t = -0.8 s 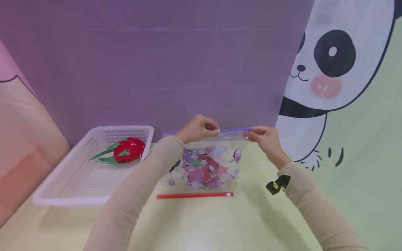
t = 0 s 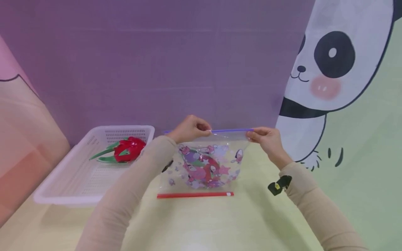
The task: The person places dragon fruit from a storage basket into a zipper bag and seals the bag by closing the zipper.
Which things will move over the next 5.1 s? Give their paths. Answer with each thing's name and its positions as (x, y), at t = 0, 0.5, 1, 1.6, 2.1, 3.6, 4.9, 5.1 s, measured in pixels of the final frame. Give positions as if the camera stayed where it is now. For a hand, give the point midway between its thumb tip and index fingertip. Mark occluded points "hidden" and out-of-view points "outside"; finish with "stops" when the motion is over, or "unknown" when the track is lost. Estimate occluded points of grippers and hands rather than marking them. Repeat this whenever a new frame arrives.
left hand: (212, 133) (205, 134) (200, 134) (195, 134) (190, 134) (180, 135) (177, 128) (177, 127)

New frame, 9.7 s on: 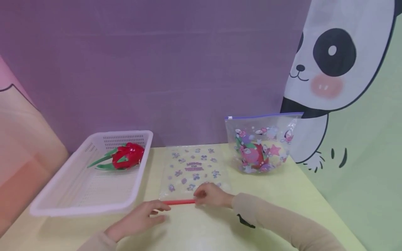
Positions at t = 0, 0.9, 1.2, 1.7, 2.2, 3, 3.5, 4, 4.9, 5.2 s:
cartoon-printed bag with red zipper: (194, 172) (194, 172) (195, 173) (192, 176) (190, 180) (196, 158) (199, 160) (201, 164) (203, 171) (203, 172)
left hand: (170, 213) (169, 208) (169, 205) (174, 191) (184, 169) (160, 150) (163, 154) (180, 163) (181, 175) (172, 179)
right hand: (196, 200) (196, 198) (196, 197) (191, 189) (184, 173) (226, 144) (229, 146) (215, 146) (212, 153) (210, 154)

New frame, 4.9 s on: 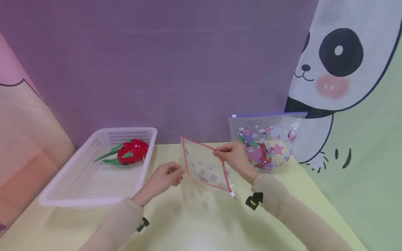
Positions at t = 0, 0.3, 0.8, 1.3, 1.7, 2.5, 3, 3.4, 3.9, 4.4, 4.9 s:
red dragon fruit with green leaves: (132, 152) (132, 152) (132, 152) (133, 151) (134, 151) (135, 151) (135, 152) (134, 153) (132, 145) (128, 139) (132, 140)
left hand: (185, 171) (176, 175) (134, 153) (128, 149) (133, 150) (133, 152) (131, 154) (131, 154) (129, 147) (125, 142) (129, 143)

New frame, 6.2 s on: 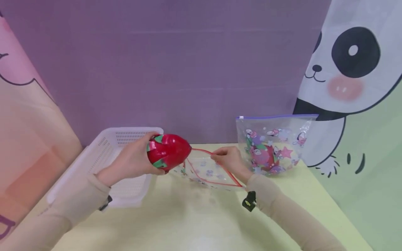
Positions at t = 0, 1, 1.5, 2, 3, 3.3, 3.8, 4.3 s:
cartoon-printed bag with red zipper: (205, 169) (214, 178) (215, 175) (214, 173) (209, 167) (209, 167) (206, 170) (207, 174)
red dragon fruit with green leaves: (168, 152) (197, 164) (196, 171) (197, 168) (196, 163) (202, 165) (203, 176) (199, 177)
left hand: (166, 154) (193, 165) (191, 170) (191, 166) (192, 160) (200, 165) (202, 173) (196, 179)
right hand: (212, 156) (212, 154) (208, 152) (207, 150) (207, 144) stops

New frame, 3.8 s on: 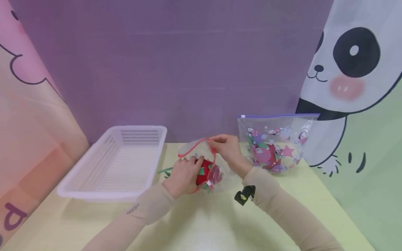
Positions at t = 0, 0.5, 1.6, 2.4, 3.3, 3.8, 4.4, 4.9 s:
cartoon-printed bag with red zipper: (208, 167) (209, 171) (210, 167) (209, 164) (207, 159) (206, 151) (205, 145) (205, 150)
red dragon fruit with green leaves: (205, 173) (201, 174) (203, 174) (211, 170) (211, 164) (211, 160) (211, 162) (212, 166)
left hand: (204, 171) (198, 176) (197, 162) (194, 151) (188, 141) (180, 132) (172, 115) (170, 119)
right hand: (209, 141) (210, 139) (218, 137) (223, 136) (232, 163) (238, 150) (244, 125) (244, 122)

